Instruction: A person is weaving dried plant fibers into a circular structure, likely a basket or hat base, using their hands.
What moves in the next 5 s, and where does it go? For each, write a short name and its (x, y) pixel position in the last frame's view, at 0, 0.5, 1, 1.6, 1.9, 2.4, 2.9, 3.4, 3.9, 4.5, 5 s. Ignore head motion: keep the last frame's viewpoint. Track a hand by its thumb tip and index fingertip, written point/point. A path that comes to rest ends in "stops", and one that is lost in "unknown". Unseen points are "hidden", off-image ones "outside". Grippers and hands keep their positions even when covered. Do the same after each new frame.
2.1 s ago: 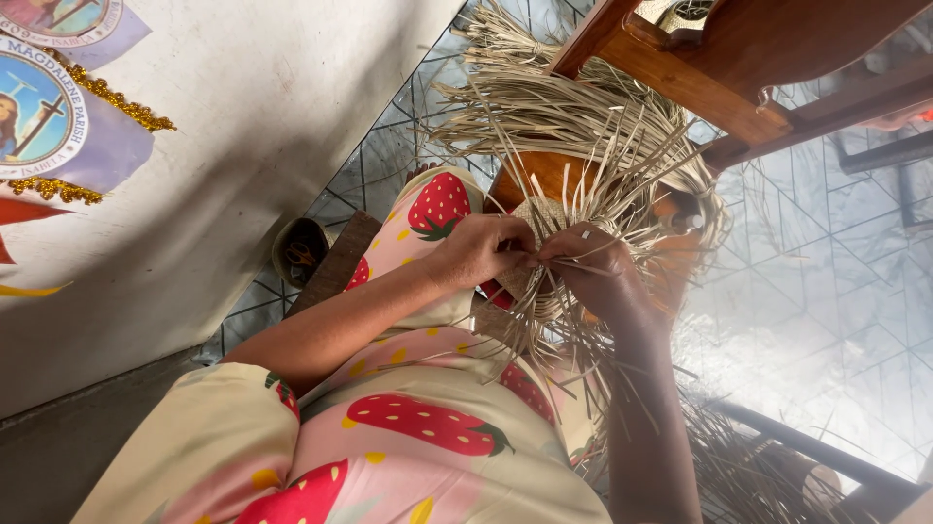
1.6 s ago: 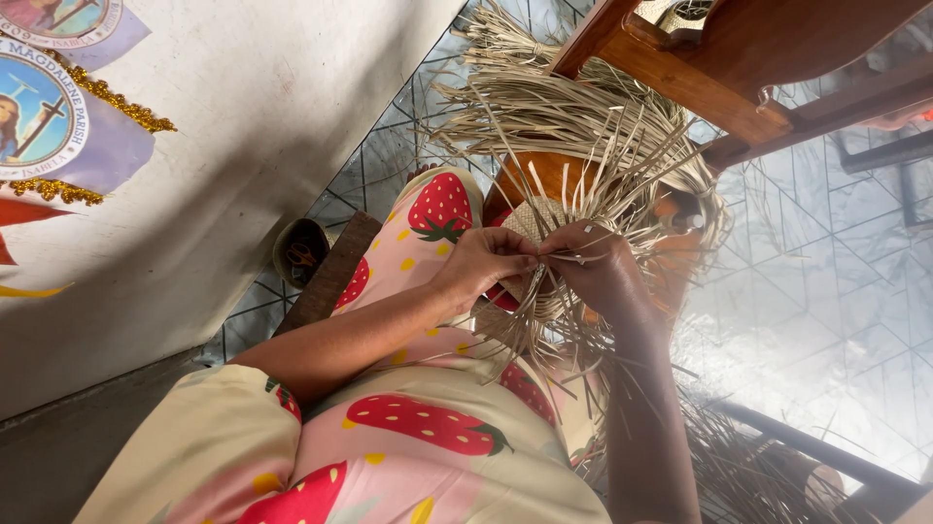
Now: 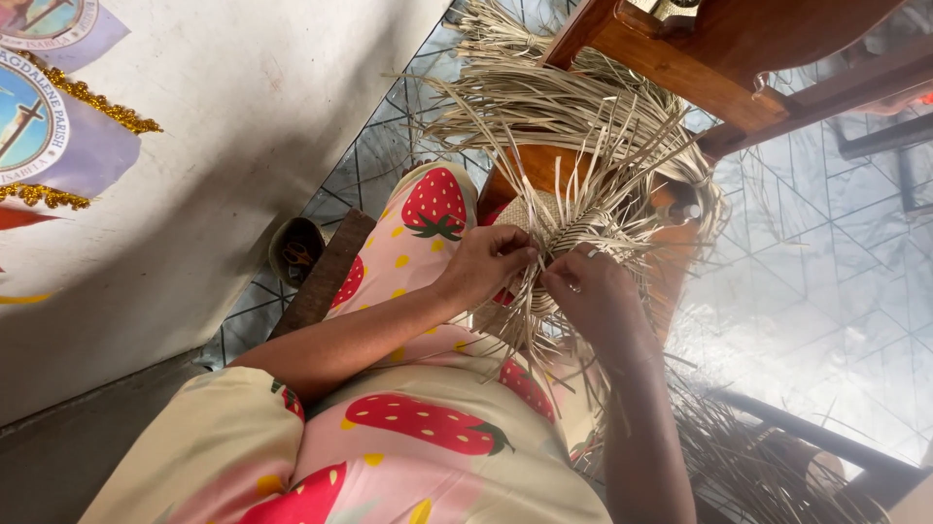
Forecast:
right hand: (542, 279)/(548, 279) (562, 225)/(560, 244) (539, 244)/(541, 231) (548, 277)/(553, 270) (556, 292)/(550, 298) (538, 315)/(536, 316) (562, 296)/(551, 305) (547, 280)/(548, 273) (537, 219)/(538, 222) (553, 225)/(556, 228) (540, 233)/(545, 228)

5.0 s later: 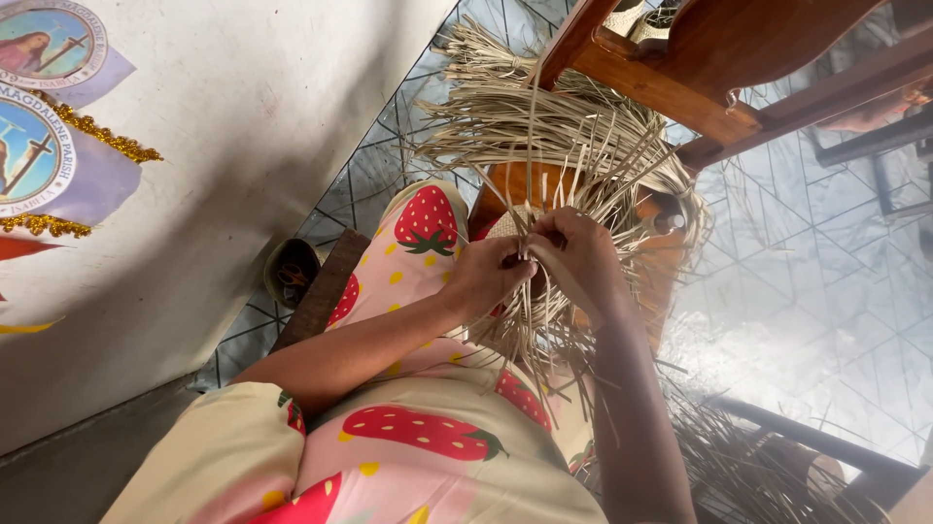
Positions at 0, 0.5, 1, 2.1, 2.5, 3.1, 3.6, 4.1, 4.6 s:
partly woven straw basket: (544, 265) (545, 261) (549, 253) (550, 248) (553, 247) (546, 247) (548, 247) (556, 252) (553, 260)
right hand: (532, 243)/(537, 238) (552, 243)/(549, 234) (556, 295)/(552, 279) (566, 282)/(582, 264) (604, 269)/(620, 249) (545, 269)/(549, 264) (536, 217)/(541, 222) (552, 186)/(558, 192) (513, 358)/(516, 351)

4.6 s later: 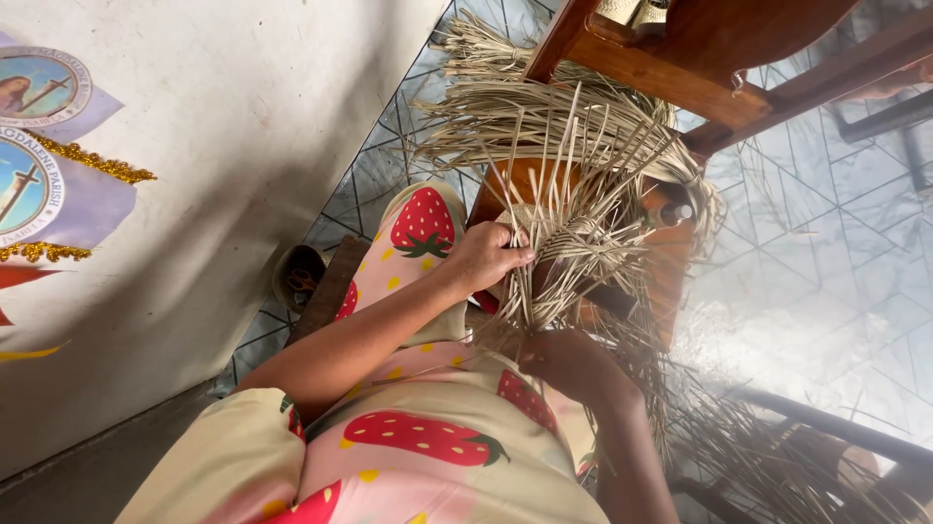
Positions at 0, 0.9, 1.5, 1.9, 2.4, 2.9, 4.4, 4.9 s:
left hand: (525, 253)/(522, 256) (531, 246)/(534, 248) (531, 243)/(531, 254) (534, 251)/(526, 261) (535, 253)/(538, 249) (533, 250)/(540, 248) (540, 250)/(538, 250) (522, 250)/(517, 247)
right hand: (517, 363)/(520, 355) (538, 248)/(540, 239) (543, 216)/(552, 213) (541, 331)/(544, 319) (563, 261)/(559, 250) (569, 251)/(575, 250) (545, 256)/(541, 248) (573, 201)/(578, 206)

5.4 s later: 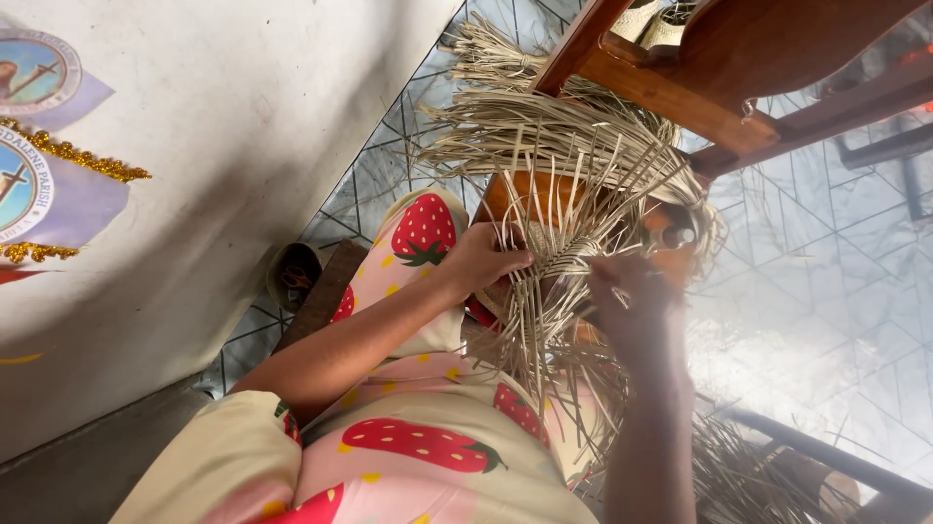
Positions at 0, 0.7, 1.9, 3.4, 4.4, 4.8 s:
single dried fiber strip: hidden hidden hidden hidden outside (642, 502)
left hand: (531, 259)/(525, 259) (517, 262)/(511, 264) (458, 261)/(453, 258) outside outside/(724, 481) outside
right hand: (597, 271)/(595, 255) (574, 297)/(582, 282) (704, 478)/(688, 468) (617, 375)/(639, 371) outside/(695, 500) outside

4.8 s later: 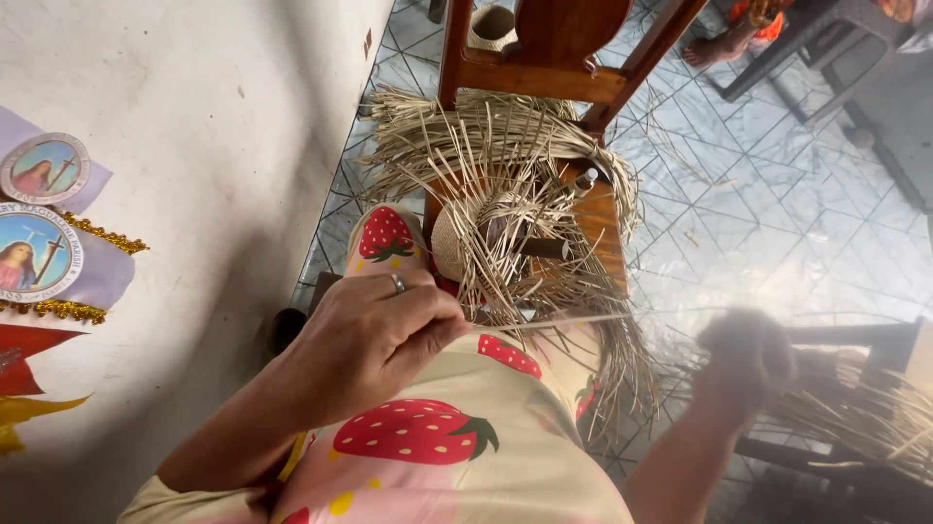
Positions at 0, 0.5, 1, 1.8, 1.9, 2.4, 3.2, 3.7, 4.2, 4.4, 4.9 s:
single dried fiber strip: (561, 322) (549, 345) (457, 342) (524, 319) (525, 319) (541, 303) (614, 221) (587, 179) (506, 221) (475, 225) (423, 239)
left hand: (467, 321)/(459, 321) (548, 357)/(528, 353) (430, 427)/(419, 405) (480, 336)/(491, 335) (451, 329)/(461, 331) (488, 299)/(482, 288) (507, 299)/(518, 234) (525, 246)/(534, 227) (466, 229)/(471, 235) (462, 229)/(468, 230) (359, 255)/(367, 263)
right hand: (739, 329)/(725, 335) (545, 358)/(547, 368) (511, 371)/(502, 360) (545, 314)/(541, 313) (588, 304)/(584, 300) (576, 313)/(561, 313) (585, 273)/(578, 280) (552, 215)/(551, 218) (530, 210)/(535, 207) (485, 230)/(484, 224) (491, 231)/(490, 221)

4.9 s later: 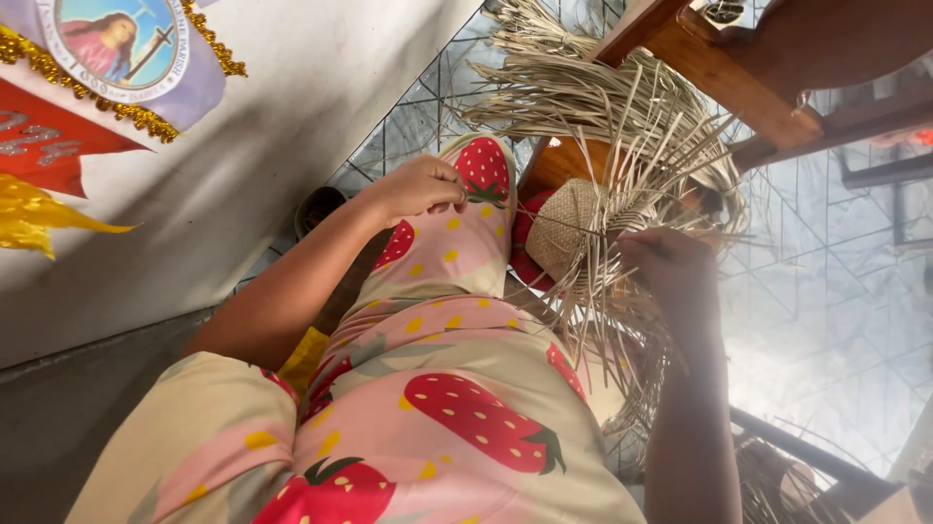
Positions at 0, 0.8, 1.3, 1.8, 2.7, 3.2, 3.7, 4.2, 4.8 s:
single dried fiber strip: (542, 217) (529, 234) (554, 246) (548, 240) (554, 232) (562, 233) (578, 239) (588, 231) (592, 233)
left hand: (464, 198)/(466, 210) (466, 227)/(466, 230) (584, 238)/(579, 235) (585, 238)/(567, 231) (579, 233)/(573, 232) (573, 235)/(575, 234) (577, 234)/(576, 237) (575, 228)/(581, 217) (586, 238)/(592, 229)
right hand: (621, 247)/(623, 235) (619, 239)/(618, 233) (610, 232)/(612, 226) (600, 233)/(599, 226) (605, 232)/(606, 228) (600, 233)/(603, 227) stops

